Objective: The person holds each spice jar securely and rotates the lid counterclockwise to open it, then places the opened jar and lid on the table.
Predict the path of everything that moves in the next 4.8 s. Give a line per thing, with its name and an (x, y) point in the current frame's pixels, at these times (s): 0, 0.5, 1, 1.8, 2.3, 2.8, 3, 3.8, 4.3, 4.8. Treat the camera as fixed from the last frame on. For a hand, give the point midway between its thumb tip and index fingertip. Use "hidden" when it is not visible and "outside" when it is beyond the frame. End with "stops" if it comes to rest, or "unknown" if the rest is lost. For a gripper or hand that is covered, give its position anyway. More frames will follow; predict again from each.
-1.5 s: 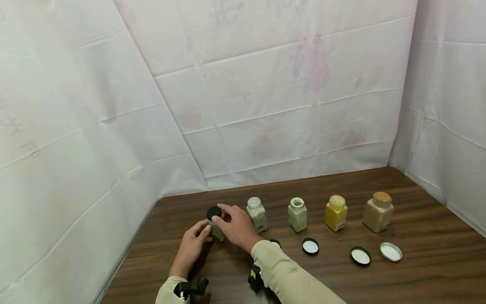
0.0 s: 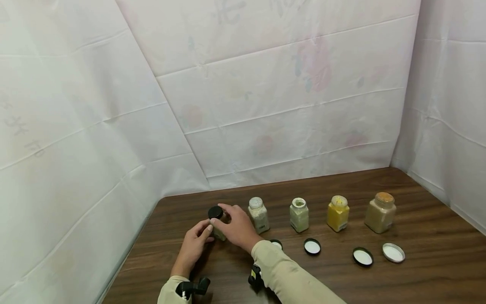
black jar lid with white liner: (216, 213) (216, 212) (215, 212) (216, 212) (215, 211) (218, 209) (218, 209) (226, 214) (226, 226) (228, 229)
right hand: (208, 212) (210, 212) (214, 213) (210, 214) (209, 213) (211, 209) (212, 209) (218, 216) (218, 228) (221, 233)

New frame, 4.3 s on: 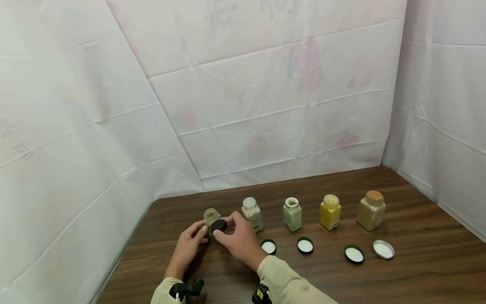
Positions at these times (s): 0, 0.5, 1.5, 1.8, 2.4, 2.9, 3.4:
black jar lid with white liner: (219, 226) (222, 229) (221, 237) (222, 242) (218, 249) (214, 256) (214, 259)
right hand: (211, 228) (215, 233) (211, 239) (210, 243) (207, 252) (204, 260) (204, 263)

